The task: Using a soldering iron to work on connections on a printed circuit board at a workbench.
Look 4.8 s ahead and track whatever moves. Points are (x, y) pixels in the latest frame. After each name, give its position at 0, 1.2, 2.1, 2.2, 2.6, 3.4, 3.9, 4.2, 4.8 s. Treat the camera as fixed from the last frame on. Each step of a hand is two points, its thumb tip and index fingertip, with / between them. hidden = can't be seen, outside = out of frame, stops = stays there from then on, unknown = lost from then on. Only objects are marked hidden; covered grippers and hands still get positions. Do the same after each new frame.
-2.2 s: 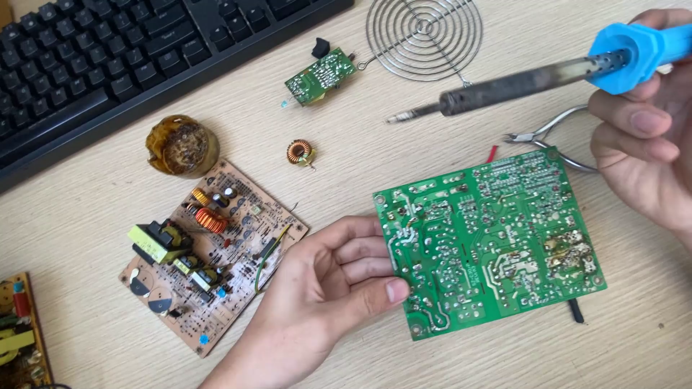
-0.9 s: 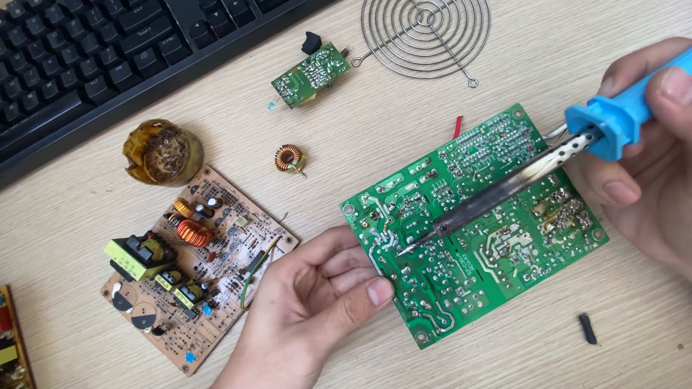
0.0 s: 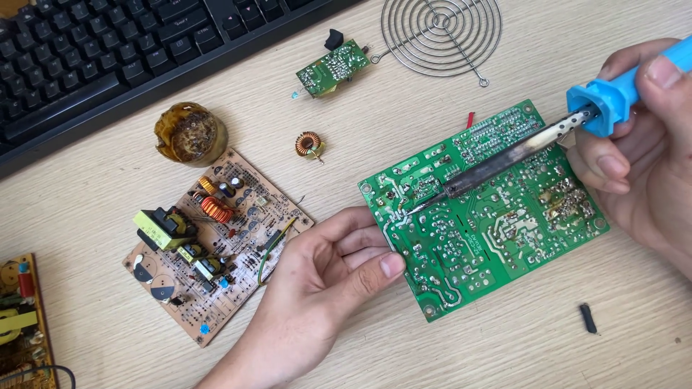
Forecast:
large green circuit board: (483, 211) (482, 212) (488, 220) stops
blue-handled soldering iron: (573, 121) (565, 120) (548, 116) (549, 115) (554, 109) stops
left hand: (400, 264)/(408, 230) (399, 265)/(405, 239) (398, 263)/(421, 230) (399, 264)/(416, 242) (399, 265)/(416, 237) (401, 271)/(407, 225) (402, 266)/(418, 238) (405, 268)/(418, 243) (406, 269)/(417, 248)
right hand: (651, 65)/(610, 80) (636, 71)/(598, 78) (612, 72)/(582, 67) (613, 71)/(589, 61) (620, 63)/(593, 58) stops

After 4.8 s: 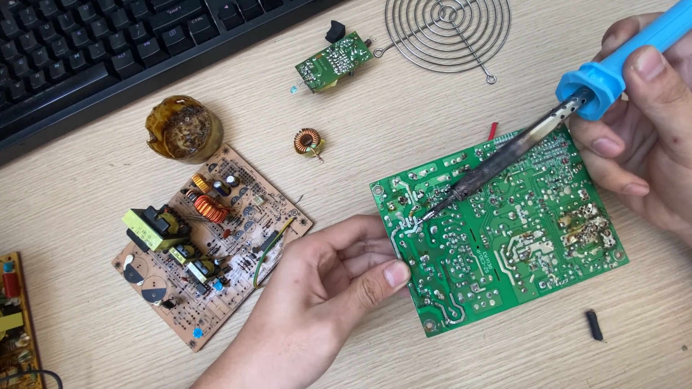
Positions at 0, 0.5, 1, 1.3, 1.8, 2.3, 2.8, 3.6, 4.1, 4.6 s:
left hand: (409, 273)/(420, 251) (411, 283)/(407, 227) (410, 284)/(406, 228) (413, 273)/(421, 255) (411, 275)/(422, 248) stops

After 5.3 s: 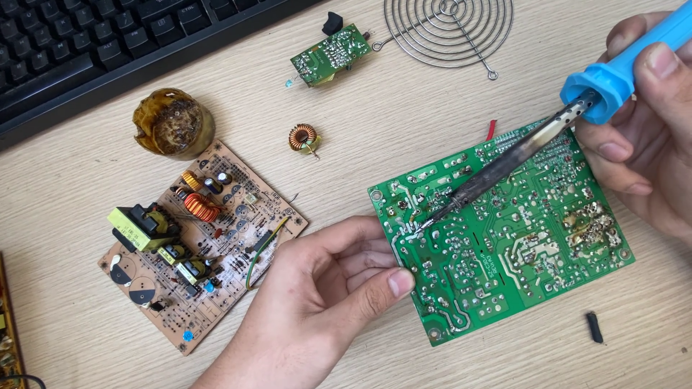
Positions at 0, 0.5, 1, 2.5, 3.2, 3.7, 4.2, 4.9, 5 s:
large green circuit board: (501, 229) (501, 229) (501, 229) (499, 227) (499, 227) (501, 226) (500, 225) (472, 195) (471, 196)
blue-handled soldering iron: (574, 108) (578, 107) (580, 105) (592, 106) (602, 123) (611, 123) (628, 132) (609, 128) (605, 126)
left hand: (411, 283)/(424, 248) (411, 283)/(422, 249) (411, 286)/(419, 246) (413, 281)/(416, 248) (413, 283)/(417, 247) (412, 284)/(416, 242) (414, 285)/(415, 246) (404, 268)/(397, 235) (404, 269)/(400, 234)
right hand: (648, 54)/(615, 54) (656, 50)/(616, 52) (658, 49)/(623, 50) (665, 47)/(639, 42) outside/(655, 75) outside/(640, 94) outside/(665, 103) outside/(652, 101) outside/(652, 107)

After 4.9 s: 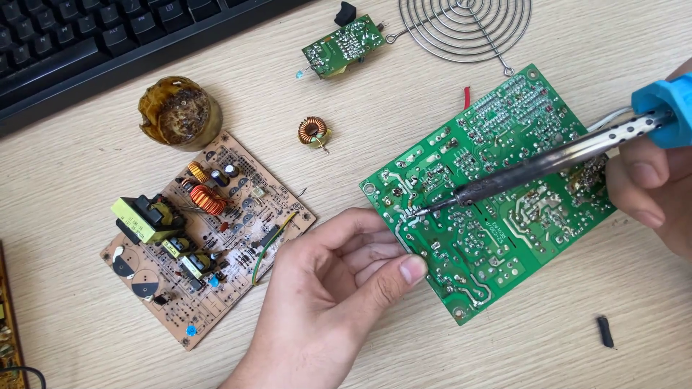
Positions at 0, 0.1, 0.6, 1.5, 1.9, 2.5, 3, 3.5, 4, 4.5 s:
blue-handled soldering iron: (627, 130) (624, 127) (619, 128) (627, 127) (633, 132) (616, 124) (624, 117) (623, 118) (621, 119) (606, 115)
left hand: (419, 269)/(411, 235) (418, 270)/(414, 234) (420, 265)/(426, 233) (421, 265)/(428, 238) (420, 266)/(431, 239) (419, 261)/(428, 236) (417, 261)/(417, 249) (419, 266)/(417, 235) (420, 266)/(413, 231) (415, 260)/(416, 245)
right hand: outside/(673, 103) outside/(673, 109) outside/(653, 121) outside/(665, 111) (677, 151)/(653, 176) outside/(660, 118) outside/(669, 90) outside/(671, 104) outside/(680, 105) outside/(675, 44)

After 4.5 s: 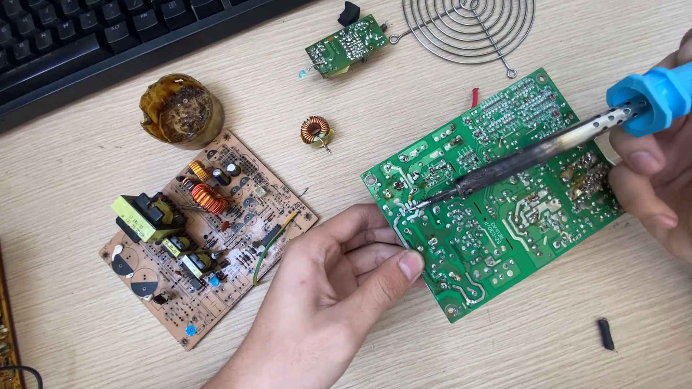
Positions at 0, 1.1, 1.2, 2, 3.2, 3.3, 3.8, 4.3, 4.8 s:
large green circuit board: (493, 196) (483, 191) stops
blue-handled soldering iron: (610, 118) (585, 124) (583, 122) (580, 116) stops
left hand: (418, 261)/(419, 246) (394, 248)/(395, 237) (392, 246)/(395, 233) (394, 246)/(405, 232) (394, 245)/(400, 239) (394, 247)/(403, 235) (394, 247)/(404, 236) (394, 246)/(406, 234) (394, 245)/(407, 228)
right hand: outside/(679, 48) (658, 118)/(648, 72) (656, 120)/(647, 71) (653, 105)/(635, 66) (658, 98)/(630, 65) stops

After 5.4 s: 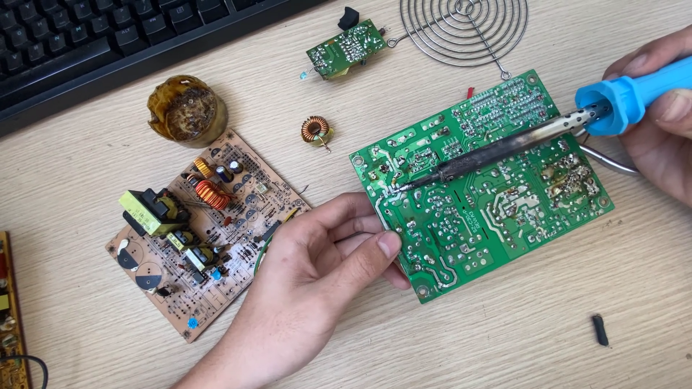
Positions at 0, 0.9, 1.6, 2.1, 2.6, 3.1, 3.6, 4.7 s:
left hand: (397, 243)/(412, 224) (395, 243)/(412, 227) (398, 248)/(405, 239) (401, 243)/(402, 241) (393, 236)/(390, 236) (400, 237)/(407, 215) (395, 238)/(405, 200) (381, 220)/(397, 225)

